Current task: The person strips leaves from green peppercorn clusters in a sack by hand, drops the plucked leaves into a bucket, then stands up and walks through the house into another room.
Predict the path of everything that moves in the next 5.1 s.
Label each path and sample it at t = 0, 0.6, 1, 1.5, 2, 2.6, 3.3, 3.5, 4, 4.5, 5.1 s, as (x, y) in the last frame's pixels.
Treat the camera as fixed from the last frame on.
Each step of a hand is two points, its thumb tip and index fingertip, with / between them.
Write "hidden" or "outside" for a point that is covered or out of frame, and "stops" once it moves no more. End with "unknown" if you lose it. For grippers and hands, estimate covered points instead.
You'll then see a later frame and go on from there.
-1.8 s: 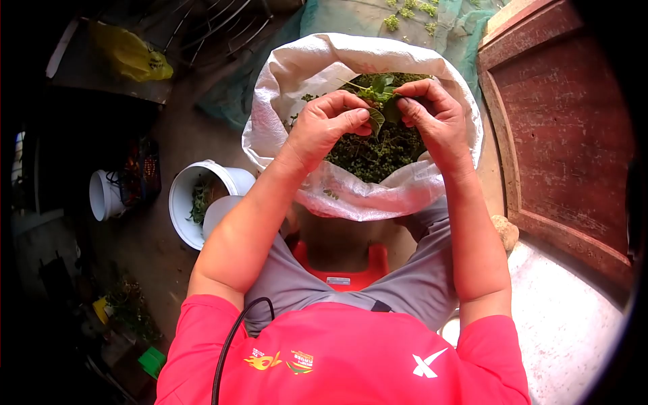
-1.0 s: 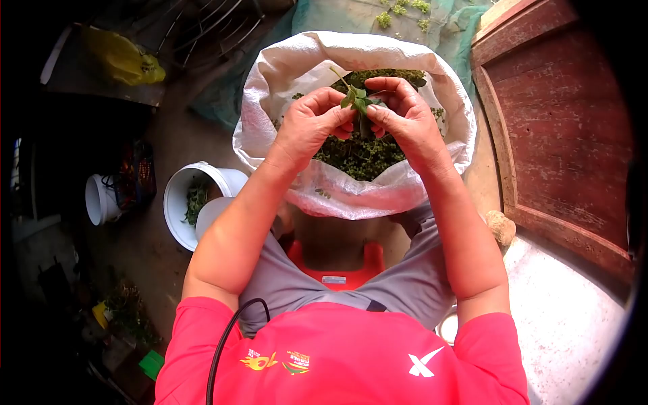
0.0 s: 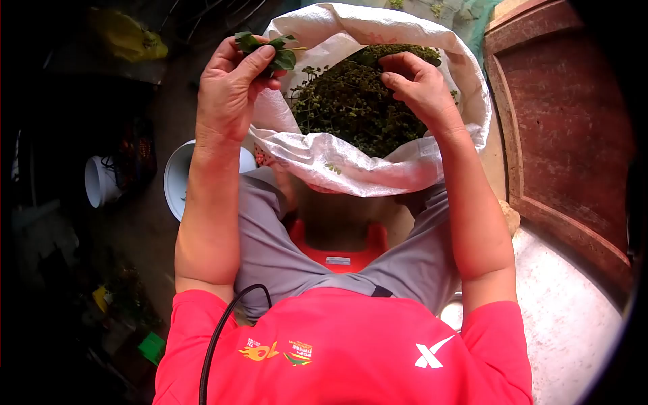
green peppercorn cluster bunch: hidden hidden (379, 77) (377, 79) (362, 84) (376, 74) (381, 94) (378, 95) (400, 91) (424, 75) (424, 81)
thin stem with small leaves: hidden hidden hidden hidden hidden hidden (363, 59) (366, 62) (365, 54) (324, 61) (339, 67)
left hand: (266, 49)/(267, 40) (200, 177)/(194, 166) (351, 78)/(348, 70) (345, 66)/(343, 69) (355, 64)/(354, 67) (370, 77)/(363, 74) (362, 58)/(361, 65) (365, 57)/(364, 65) (370, 57)/(369, 59) (318, 46)/(321, 40) (391, 133)/(389, 117)
right hand: (383, 74)/(381, 61) (374, 100)/(375, 84) (400, 70)/(398, 72) (437, 67)/(431, 47) (378, 94)/(371, 74) (386, 82)/(387, 71) (407, 61)/(398, 64) (380, 86)/(375, 88) (393, 64)/(386, 70) (435, 57)/(424, 54) (435, 59)/(423, 56)

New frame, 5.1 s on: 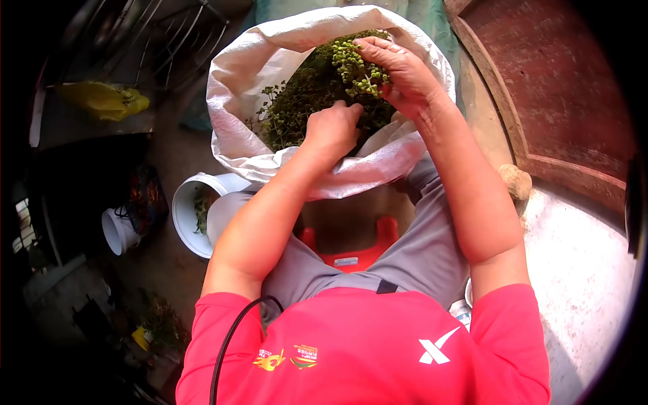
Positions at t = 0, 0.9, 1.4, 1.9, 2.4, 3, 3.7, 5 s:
green peppercorn cluster bunch: (359, 69) (341, 92) (343, 81) hidden hidden hidden hidden hidden
thin stem with small leaves: (271, 86) (294, 86) (268, 78) (261, 78) (143, 175) hidden hidden hidden
left hand: (357, 128)/(352, 112) (302, 86)/(306, 93) (268, 76)/(279, 78) (265, 76)/(272, 79) (144, 179)/(149, 170) (233, 248)/(225, 230) (229, 240)/(229, 230) outside
right hand: (361, 43)/(351, 44) (333, 76)/(309, 63) (347, 71)/(335, 59) unknown

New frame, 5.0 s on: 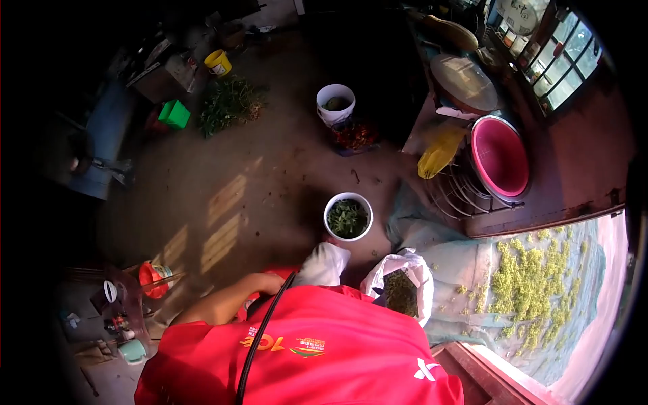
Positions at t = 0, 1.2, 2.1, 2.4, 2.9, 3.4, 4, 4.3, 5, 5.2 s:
left hand: (285, 292)/(288, 290) (198, 217)/(206, 217) (141, 186)/(144, 187) (133, 190)/(135, 191) (113, 193)/(116, 196) (94, 213)/(96, 216) (95, 238)/(97, 238) (95, 244)/(96, 244) (75, 228)/(77, 230) (71, 231)/(73, 233)
right hand: (396, 288)/(394, 292) (311, 176)/(313, 175) (220, 122)/(220, 120) (188, 130)/(188, 128) (137, 145)/(136, 142) (131, 163)/(131, 163) (101, 187)/(102, 188) (111, 196)/(112, 196) (98, 198)/(97, 198) (86, 199)/(86, 200)

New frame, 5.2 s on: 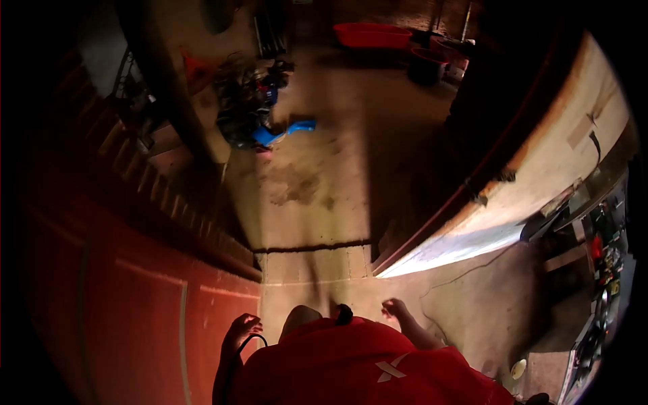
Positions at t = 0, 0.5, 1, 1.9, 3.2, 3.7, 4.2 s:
left hand: (259, 321)/(259, 323) (257, 229)/(257, 232) (282, 148)/(283, 152) (312, 87)/(311, 89) (359, 44)/(358, 46) (364, 37)/(363, 38) (370, 33)/(369, 34)
right hand: (384, 304)/(382, 307) (367, 276)/(369, 281) (363, 235)/(363, 239) (378, 140)/(378, 142) (387, 88)/(386, 90) (405, 57)/(404, 58) (401, 55)/(401, 58)

